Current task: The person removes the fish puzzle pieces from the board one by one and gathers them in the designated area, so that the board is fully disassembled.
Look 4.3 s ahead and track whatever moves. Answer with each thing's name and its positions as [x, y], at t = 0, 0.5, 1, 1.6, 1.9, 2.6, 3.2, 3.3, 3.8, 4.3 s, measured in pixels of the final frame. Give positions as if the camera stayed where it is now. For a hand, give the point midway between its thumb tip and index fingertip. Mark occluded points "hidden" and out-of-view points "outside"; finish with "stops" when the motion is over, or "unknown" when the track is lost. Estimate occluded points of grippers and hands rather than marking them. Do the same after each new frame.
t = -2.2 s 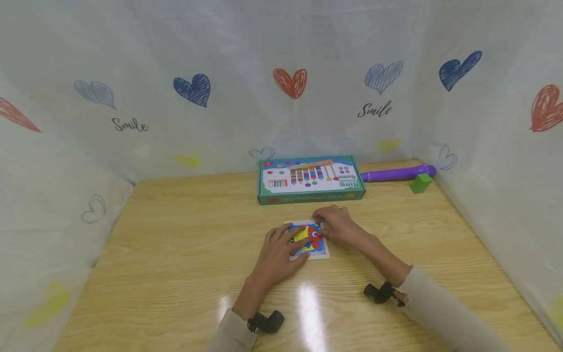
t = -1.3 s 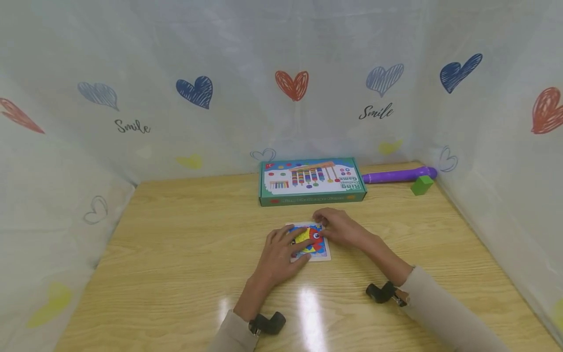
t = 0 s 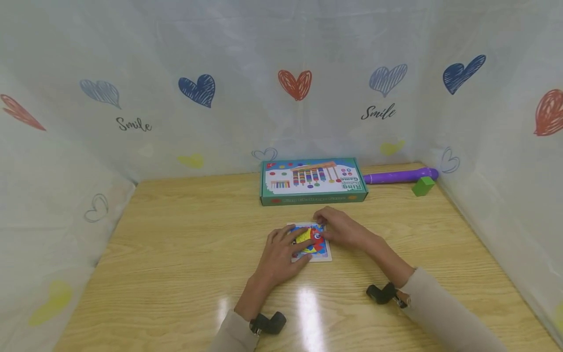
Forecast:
blue and red puzzle piece: [318, 229] [319, 228] [321, 225] [335, 222] [343, 220] [361, 218] [372, 218] [374, 217] [378, 217] [381, 217]
right hand: [315, 228] [316, 230] [322, 227] [335, 223] [343, 223] [361, 221] [373, 219] [374, 220] [381, 218] [383, 218]

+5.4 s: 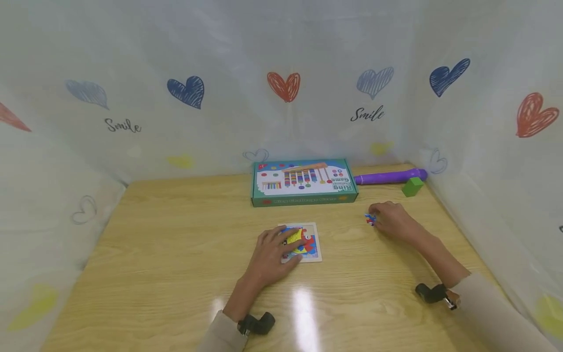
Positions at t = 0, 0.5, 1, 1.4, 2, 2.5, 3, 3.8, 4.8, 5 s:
right hand: [372, 219] [364, 219] [348, 221] [341, 222] [329, 225] [322, 226] [316, 228] [305, 229] [300, 230] [300, 231]

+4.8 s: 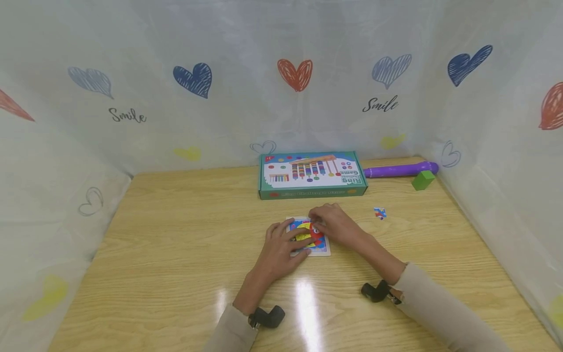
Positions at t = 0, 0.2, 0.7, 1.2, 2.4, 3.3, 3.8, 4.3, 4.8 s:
yellow, blue and red puzzle piece: [305, 225] [305, 225] [305, 225] [305, 225] [308, 223] [308, 224] [307, 223] [307, 222] [317, 217]
right hand: [309, 225] [309, 225] [310, 224] [310, 223] [313, 221] [312, 220] [309, 221] [308, 222] [318, 217]

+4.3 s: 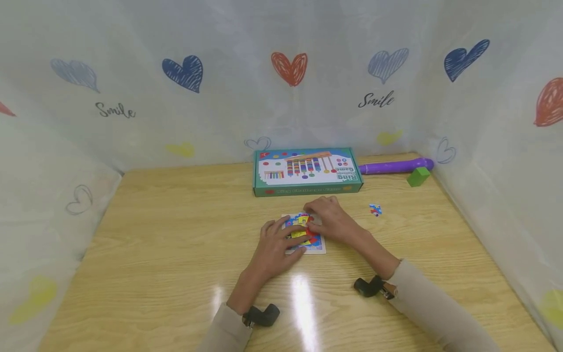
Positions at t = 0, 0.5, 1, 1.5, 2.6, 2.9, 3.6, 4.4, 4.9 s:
yellow, blue and red puzzle piece: [303, 220] [312, 214] [320, 212] [329, 210] [343, 209] [347, 208] [354, 208] [358, 209] [359, 209]
right hand: [303, 219] [313, 215] [322, 212] [330, 212] [347, 210] [350, 209] [359, 208] stops

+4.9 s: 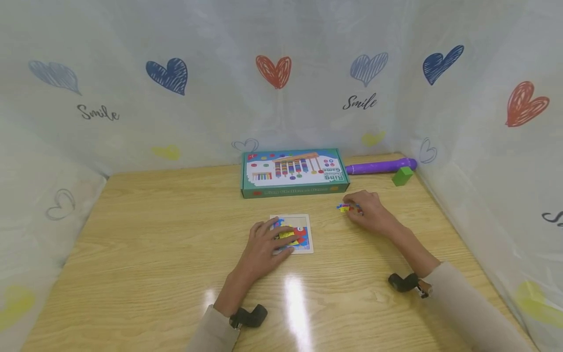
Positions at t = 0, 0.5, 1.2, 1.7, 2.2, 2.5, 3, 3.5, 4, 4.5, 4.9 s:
right hand: [345, 208] [320, 218] [289, 225] [281, 225] stops

